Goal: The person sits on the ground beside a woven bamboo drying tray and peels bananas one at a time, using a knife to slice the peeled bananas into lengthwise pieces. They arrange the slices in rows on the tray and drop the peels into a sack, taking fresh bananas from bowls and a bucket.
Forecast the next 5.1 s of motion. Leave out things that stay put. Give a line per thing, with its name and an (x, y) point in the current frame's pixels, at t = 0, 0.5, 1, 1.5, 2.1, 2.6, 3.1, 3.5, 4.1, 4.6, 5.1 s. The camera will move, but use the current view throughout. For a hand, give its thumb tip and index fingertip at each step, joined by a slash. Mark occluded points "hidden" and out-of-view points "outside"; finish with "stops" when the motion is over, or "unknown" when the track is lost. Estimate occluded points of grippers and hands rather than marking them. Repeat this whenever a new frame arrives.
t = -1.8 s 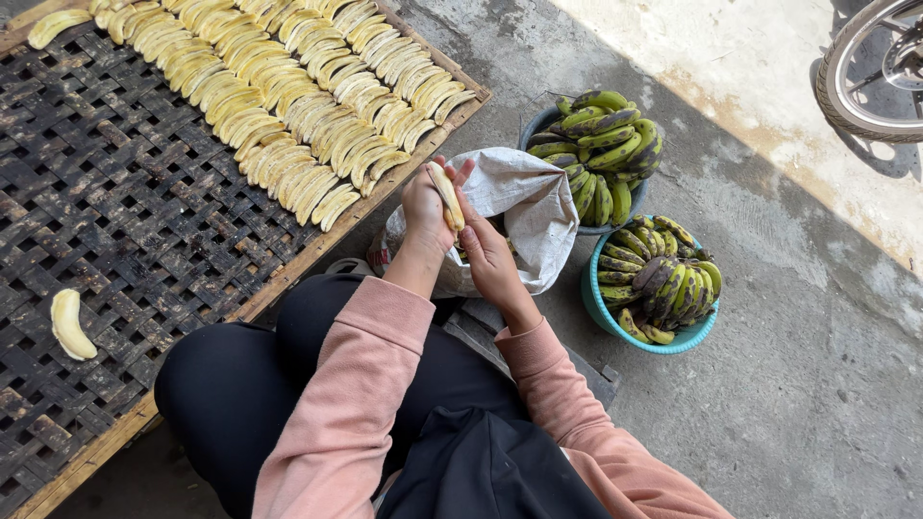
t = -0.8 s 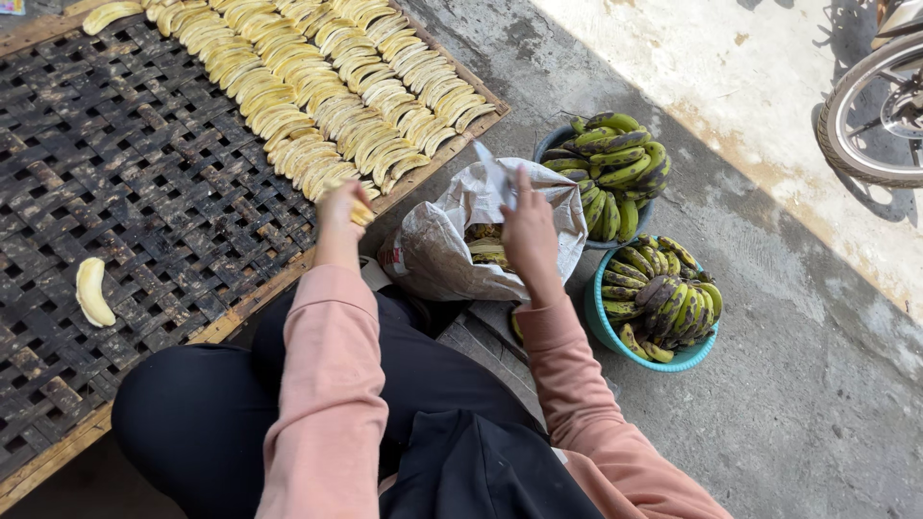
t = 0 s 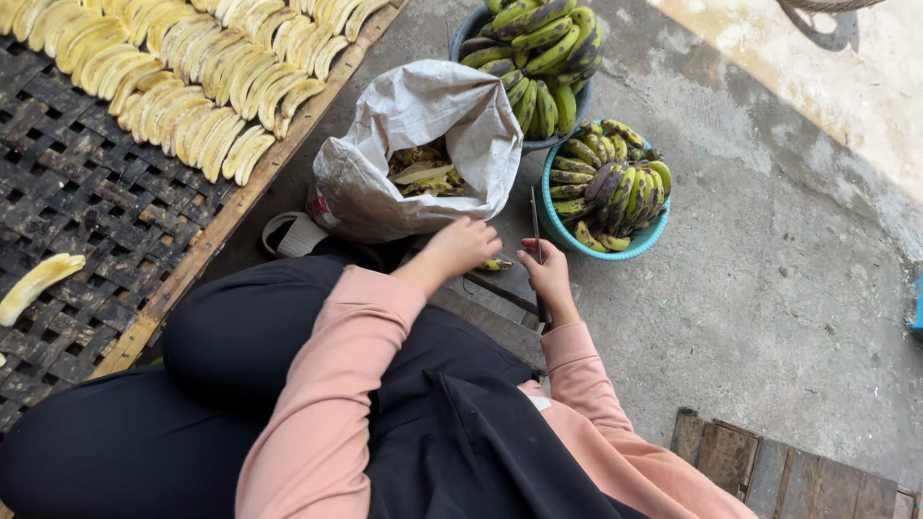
kitchen knife: (537, 238) (573, 209) (498, 152) (457, 114) (456, 159) (404, 164) (395, 178) (459, 155) (445, 95) (425, 75) (455, 79)
yellow-brown banana: (493, 264) (517, 220) (450, 121) (410, 105) (363, 102) (402, 123) (410, 134) (402, 130) (399, 95) (412, 101) (411, 111)
left hand: (484, 247)/(489, 242) (500, 245)/(497, 219) (441, 143)/(449, 105) (426, 132)/(441, 112) (348, 91)/(361, 77) (377, 101)/(411, 113) (395, 106)/(429, 124) (390, 102)/(416, 120) (409, 120)/(399, 74) (403, 108)/(409, 85) (398, 101)/(413, 86)
right hand: (520, 253)/(526, 241) (556, 202)/(555, 186) (505, 142)/(492, 104) (477, 131)/(459, 119) (459, 140)/(458, 136) (435, 182)/(415, 126) (429, 192)/(401, 146) (457, 135)/(441, 103) (421, 116)/(419, 96) (422, 108)/(417, 97) (429, 92)/(423, 92)

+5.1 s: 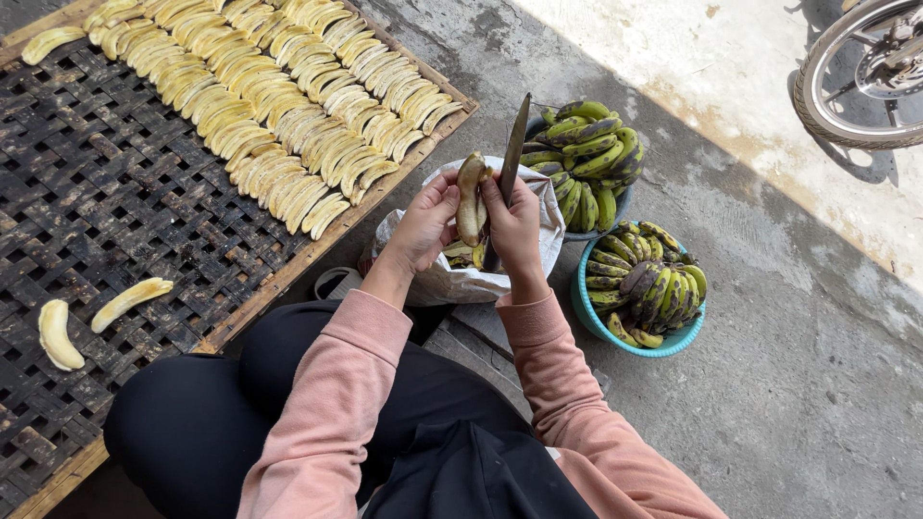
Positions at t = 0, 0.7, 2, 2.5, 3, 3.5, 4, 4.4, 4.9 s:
kitchen knife: (509, 173) (508, 189) (514, 173) (519, 177) (501, 171) (497, 171) (564, 184) (511, 181) (513, 194)
yellow-brown banana: (470, 196) (420, 181) (448, 188) (465, 200) (464, 196) (468, 191) (411, 186) (473, 196) (476, 215)
left hand: (456, 185)/(471, 174) (418, 172)/(419, 156) (472, 221)/(454, 178) (471, 234)/(478, 203) (476, 210)/(465, 190) (481, 198)/(473, 181) (396, 167)/(397, 160) (483, 209)/(479, 192) (474, 230)/(469, 194)
right hand: (485, 181)/(480, 180) (488, 195)/(488, 190) (493, 183)/(485, 174) (504, 192)/(503, 191) (479, 187)/(478, 174) (480, 181)/(474, 175) (536, 180)/(529, 177) (487, 194)/(492, 180) (494, 210)/(492, 192)

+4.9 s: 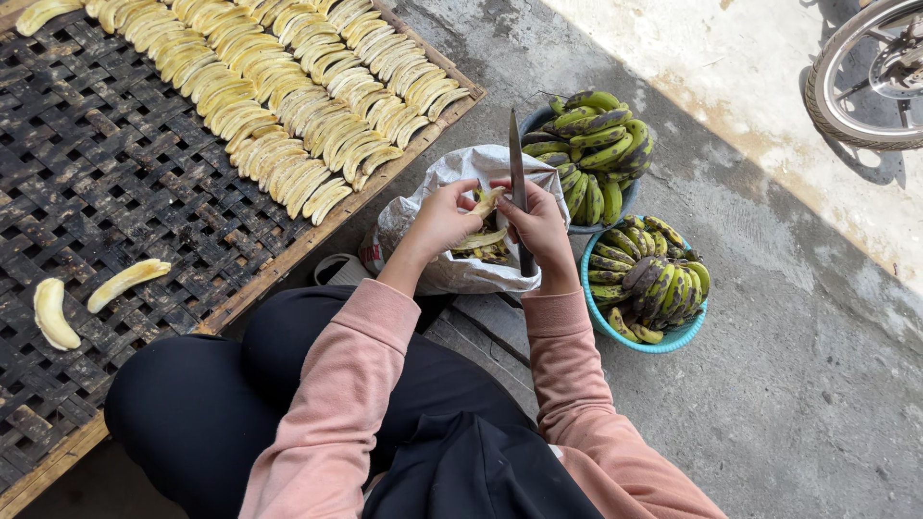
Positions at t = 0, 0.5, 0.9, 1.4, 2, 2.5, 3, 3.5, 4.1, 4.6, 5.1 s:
kitchen knife: (518, 185) (519, 196) (478, 205) (421, 217) (426, 220) (426, 192) (426, 168) (590, 222) (716, 314) (705, 302) (695, 291)
yellow-brown banana: (479, 205) (421, 185) (411, 183) (399, 176) (402, 188) (414, 195) (375, 200) (65, 289) hidden hidden hidden
small bunch of bananas: (666, 290) (666, 290) (666, 290) (666, 290) (666, 290) (666, 290) (666, 290) (666, 290) (666, 290) (652, 288) (647, 295)
left hand: (477, 220)/(473, 183) (391, 147)/(405, 138) (376, 147)/(399, 133) (367, 138)/(390, 130) (371, 148)/(397, 147) (390, 157)/(415, 152) (395, 171)/(396, 171) (72, 274)/(55, 275) (468, 120)/(467, 105) (455, 191)/(456, 184) (439, 200)/(441, 195)
right hand: (498, 201)/(496, 182) (498, 208)/(497, 185) (478, 225)/(478, 186) (446, 244)/(434, 202) (436, 230)/(428, 190) (430, 208)/(423, 171) (438, 192)/(446, 139) (587, 243)/(612, 216) (702, 296)/(703, 297) (652, 272)/(650, 258) (649, 285)/(645, 276)

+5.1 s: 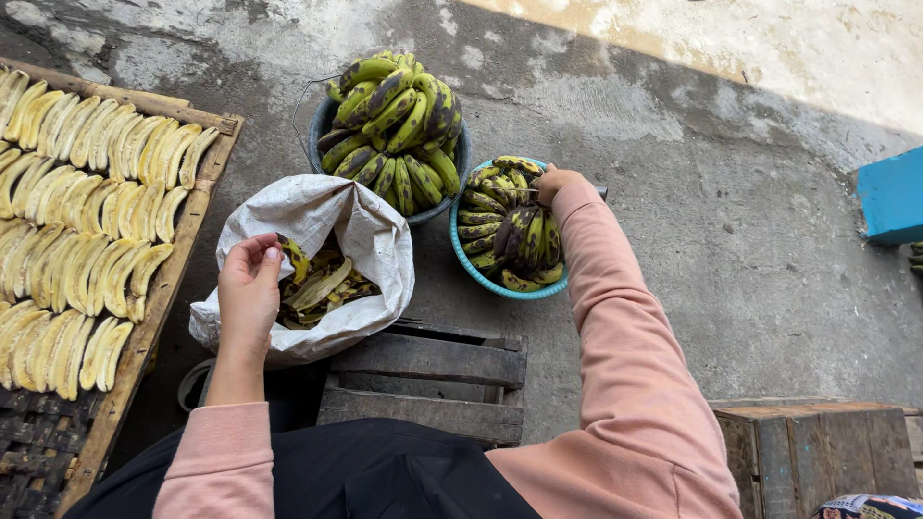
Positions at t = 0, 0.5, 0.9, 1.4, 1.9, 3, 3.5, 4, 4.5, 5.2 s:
kitchen knife: (584, 192) (556, 227) (527, 263) (464, 358) (501, 341) (561, 299) (409, 215) (387, 201) (318, 220) (374, 208)
small bunch of bananas: (531, 238) (533, 254) (508, 283) (447, 334) (449, 344) (419, 361) stops
green banana: hidden hidden hidden hidden (476, 379) (508, 321) (362, 254) (334, 229) (335, 219) (255, 209)
left hand: (275, 249)/(276, 240) (317, 246)/(315, 236) (441, 282)/(442, 292) (437, 318)/(405, 313) (426, 333)/(389, 313) (484, 341)/(469, 288) (359, 227)/(364, 216) (350, 251)/(318, 210) (320, 234)/(311, 215) (278, 213)/(260, 189)
right hand: (543, 206)/(537, 198) (548, 254)/(545, 237) (537, 284)/(534, 271) (469, 365)/(462, 340) (480, 358)/(510, 341) (528, 304)/(533, 299) (381, 221)/(379, 210) (358, 227)/(380, 180) (346, 248)/(347, 208) (380, 175)/(348, 192)

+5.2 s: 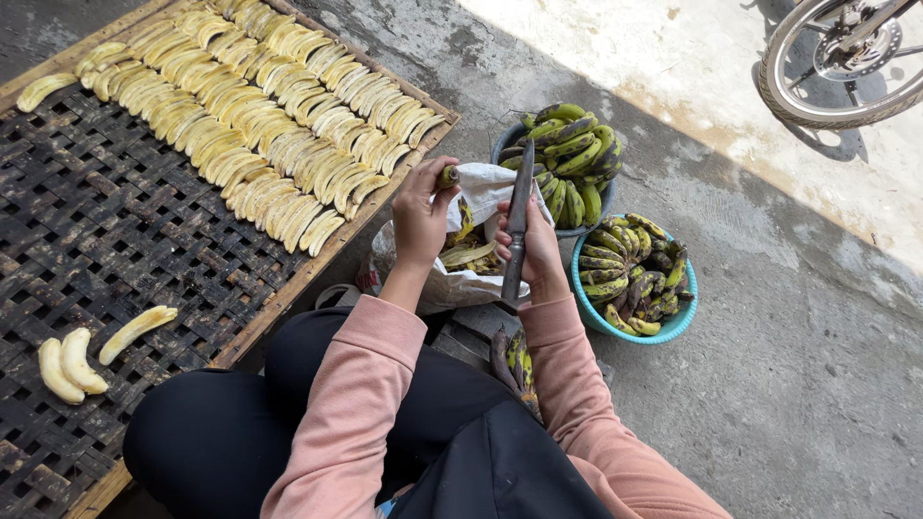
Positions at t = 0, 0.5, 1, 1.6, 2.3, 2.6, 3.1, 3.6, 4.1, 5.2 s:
kitchen knife: (518, 216) (480, 181) (502, 222) (490, 197) (543, 176) (553, 188) (528, 191) (530, 199) (509, 200) hidden
green banana: (446, 179) (456, 190) (431, 163) (453, 200) (472, 193) (450, 197) (448, 193) (410, 190) (442, 194) (391, 207)
left hand: (459, 188)/(457, 165) (466, 196)/(470, 176) (439, 176)/(429, 149) (437, 188)/(446, 188) (473, 206)/(474, 188) (447, 203)/(443, 187) (454, 205)/(450, 197) (429, 190)/(422, 174) (443, 183)/(435, 172) (364, 172)/(388, 174)
right hand: (535, 191)/(503, 197) (486, 210)/(496, 182) (516, 206)/(495, 211) (476, 215)/(480, 201) (528, 178)/(520, 182) (536, 187)/(528, 194) (514, 196)/(510, 189) (505, 198)/(506, 197) (477, 209)/(476, 201) (422, 239)/(414, 201)

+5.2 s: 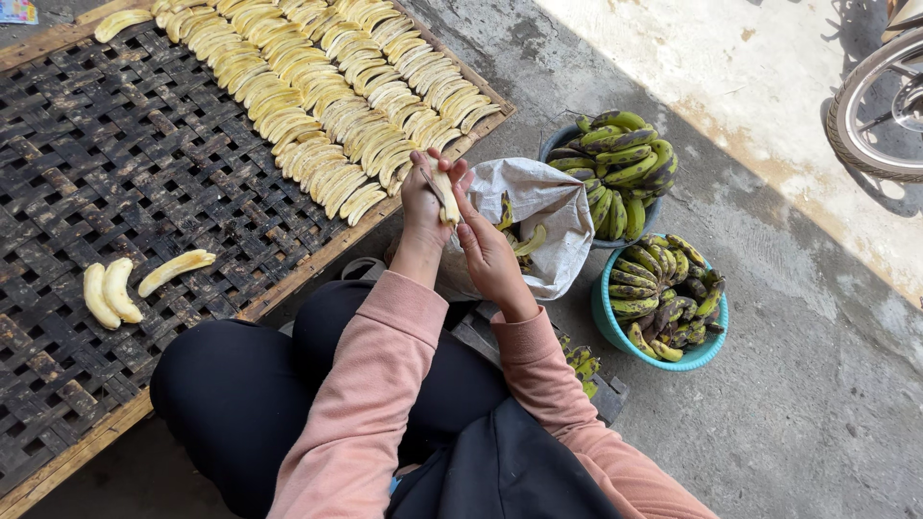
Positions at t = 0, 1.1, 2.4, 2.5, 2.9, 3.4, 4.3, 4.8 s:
kitchen knife: hidden (356, 84) (683, 407) (673, 386) (581, 225) (520, 198) (521, 255) (482, 226)
green banana: (440, 189) (260, 155) (163, 247) stops
blackened banana: hidden hidden (511, 331) (523, 312) (522, 222) (515, 214) (463, 177) (470, 207)
left hand: (410, 150)/(434, 156) (314, 168)/(313, 155) (503, 344)/(497, 322) (528, 324)/(515, 303) (529, 216)/(530, 212) (513, 218)/(519, 192) (452, 172)/(458, 155) (460, 187)/(474, 196)
right hand: (459, 226)/(457, 187) (377, 121)/(377, 57) (673, 412)/(703, 401) (660, 394)/(691, 379) (568, 280)/(597, 240) (522, 226)/(539, 194) (530, 235)/(528, 238) (496, 251)/(512, 203)

